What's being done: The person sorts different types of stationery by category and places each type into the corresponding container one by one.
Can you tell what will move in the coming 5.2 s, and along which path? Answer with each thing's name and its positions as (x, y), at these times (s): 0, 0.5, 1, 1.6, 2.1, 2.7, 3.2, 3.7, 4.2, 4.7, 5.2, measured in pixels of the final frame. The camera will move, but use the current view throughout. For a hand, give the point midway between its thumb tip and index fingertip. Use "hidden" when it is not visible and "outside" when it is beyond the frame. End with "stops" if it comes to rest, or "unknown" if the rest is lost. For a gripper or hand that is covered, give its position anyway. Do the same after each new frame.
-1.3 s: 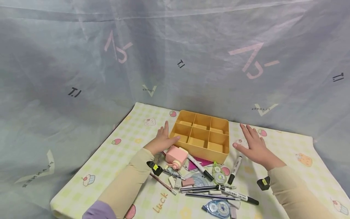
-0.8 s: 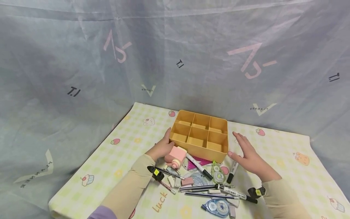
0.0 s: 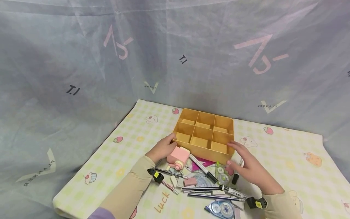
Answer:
white marker with black cap: (235, 193) hidden hidden hidden hidden (233, 193) (252, 198) (257, 200) (254, 182) (226, 156) (212, 137)
right hand: (227, 153) (203, 152) (200, 161) (217, 188) (219, 190) (233, 195) (256, 203) (267, 205) (265, 171) (240, 145) (224, 130)

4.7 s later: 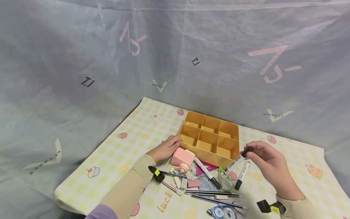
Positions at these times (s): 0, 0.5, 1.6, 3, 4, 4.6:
white marker with black cap: (238, 161) (223, 141) (219, 143) (214, 145) stops
right hand: (249, 151) (233, 134) (217, 143) (213, 147) (214, 153) (214, 153)

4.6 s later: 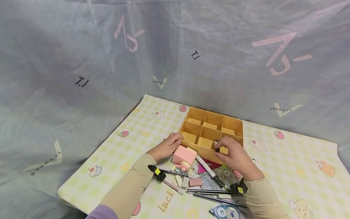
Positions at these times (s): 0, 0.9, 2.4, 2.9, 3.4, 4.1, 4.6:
white marker with black cap: (210, 172) (210, 172) (206, 166) (207, 167) (206, 168) (205, 167) (205, 165)
right hand: (216, 152) (208, 154) (204, 171) (205, 170) (203, 165) (201, 168) (199, 164)

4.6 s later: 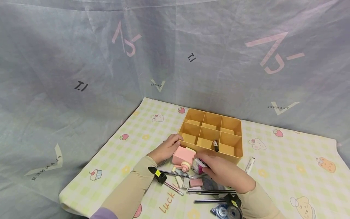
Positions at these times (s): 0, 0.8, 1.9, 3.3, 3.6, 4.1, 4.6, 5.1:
white marker with black cap: (205, 164) (204, 164) (205, 158) (210, 143) hidden hidden hidden hidden
right hand: (198, 164) (200, 165) (203, 160) (211, 144) (208, 146) (207, 147) stops

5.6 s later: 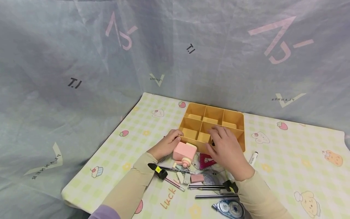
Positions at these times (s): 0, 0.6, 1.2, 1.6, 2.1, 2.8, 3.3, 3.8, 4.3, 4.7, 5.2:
pink eraser: (197, 178) (197, 178) (197, 178) (197, 178) (204, 170) (228, 140) (231, 141) hidden hidden hidden (228, 148)
right hand: (208, 139) (195, 170) (198, 180) (199, 179) (209, 172) (231, 145) (235, 145) (232, 146) (232, 140) (215, 151) (196, 179)

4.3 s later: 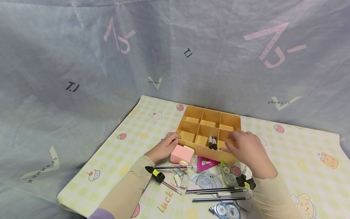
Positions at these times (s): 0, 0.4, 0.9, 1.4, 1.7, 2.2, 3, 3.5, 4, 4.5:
pale purple eraser: (194, 188) (194, 188) (194, 188) (194, 188) (192, 188) (192, 188) (192, 188) (198, 176) (208, 150) (216, 141)
right hand: (228, 142) (212, 153) (193, 181) (193, 190) (193, 192) (194, 192) (194, 190) (199, 178) (207, 153) (213, 143)

